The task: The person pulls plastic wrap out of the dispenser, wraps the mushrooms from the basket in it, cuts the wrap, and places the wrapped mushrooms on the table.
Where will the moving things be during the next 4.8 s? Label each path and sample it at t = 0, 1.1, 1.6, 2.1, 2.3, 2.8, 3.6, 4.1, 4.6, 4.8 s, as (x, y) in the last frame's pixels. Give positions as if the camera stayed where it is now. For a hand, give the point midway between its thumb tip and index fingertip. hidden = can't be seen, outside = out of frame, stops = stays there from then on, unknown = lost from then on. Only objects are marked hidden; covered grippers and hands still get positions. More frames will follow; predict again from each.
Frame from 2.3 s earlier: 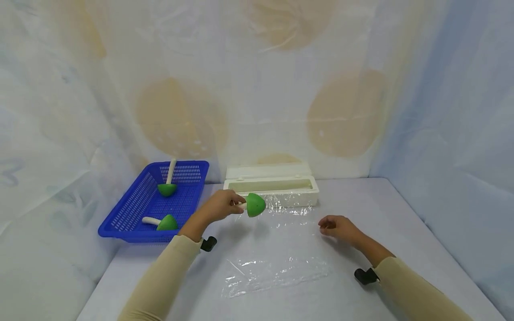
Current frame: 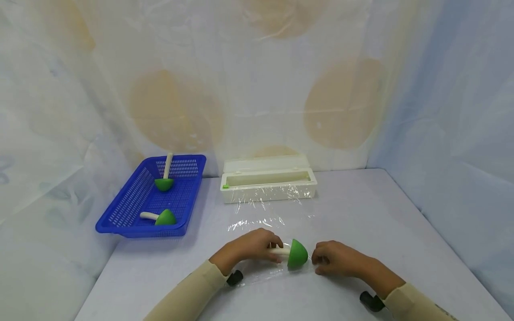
green-capped toy mushroom: (288, 253) (286, 249) (286, 247) (284, 249) (284, 249) (284, 247) (284, 242) (282, 241) (275, 236) (274, 234)
clear plastic wrap sheet: (273, 234) (275, 235) (273, 231) (274, 233) (274, 232) (273, 228) (271, 225) stops
left hand: (285, 257) (281, 257) (270, 272) (243, 284) (241, 266) (244, 250) (259, 254) (260, 252) stops
right hand: (318, 271) (311, 257) (312, 251) (314, 253) (315, 254) (315, 244) (306, 237) (304, 236) (298, 245) (298, 239)

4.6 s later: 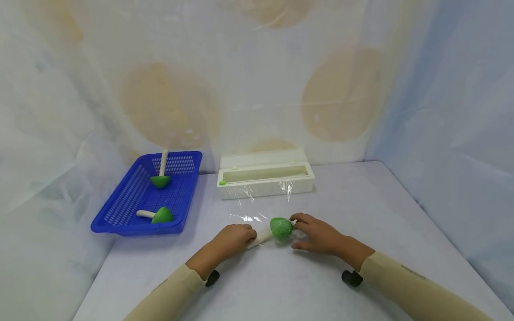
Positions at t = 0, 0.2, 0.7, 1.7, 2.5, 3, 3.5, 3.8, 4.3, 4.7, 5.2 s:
green-capped toy mushroom: (273, 232) (272, 230) (273, 233) (275, 221) (274, 211) stops
clear plastic wrap sheet: (266, 219) (266, 218) (263, 219) (266, 215) (268, 208) stops
left hand: (255, 243) (255, 246) (253, 243) (253, 221) (253, 210) (248, 207) (239, 214) (240, 211) (242, 210) (243, 214) (240, 215)
right hand: (296, 240) (296, 234) (286, 235) (293, 225) (301, 209) (301, 207) (304, 205) (301, 206) (304, 204) (303, 203) (306, 210)

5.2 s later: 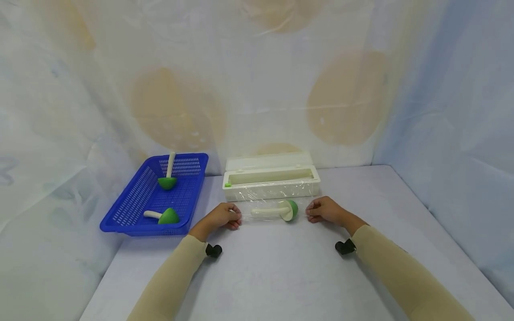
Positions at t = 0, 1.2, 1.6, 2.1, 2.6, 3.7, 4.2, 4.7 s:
left hand: (244, 217) (236, 207) (232, 185) (238, 186) (239, 187) (236, 189) stops
right hand: (311, 213) (315, 199) (302, 185) (280, 184) (256, 186) (233, 189) stops

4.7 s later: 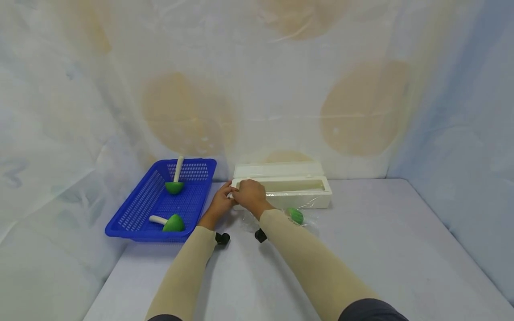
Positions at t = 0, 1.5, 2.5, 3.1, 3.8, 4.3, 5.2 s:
right hand: (242, 194) (264, 194) (311, 193) (330, 193) (316, 198) (316, 195) (317, 202)

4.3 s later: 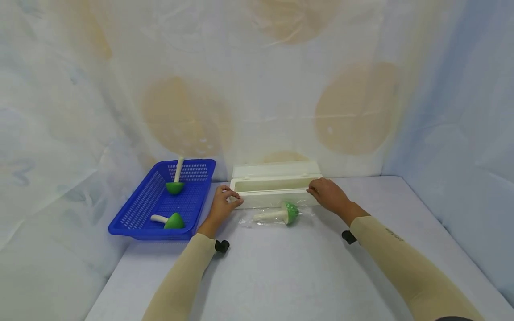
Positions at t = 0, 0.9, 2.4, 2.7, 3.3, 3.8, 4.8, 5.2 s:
left hand: (244, 200) (243, 200) (243, 200) (242, 200) (242, 200) (243, 200) (273, 233) (273, 218)
right hand: (312, 194) (313, 200) (317, 196) (318, 187) (312, 190) (298, 198) (302, 200) (300, 196)

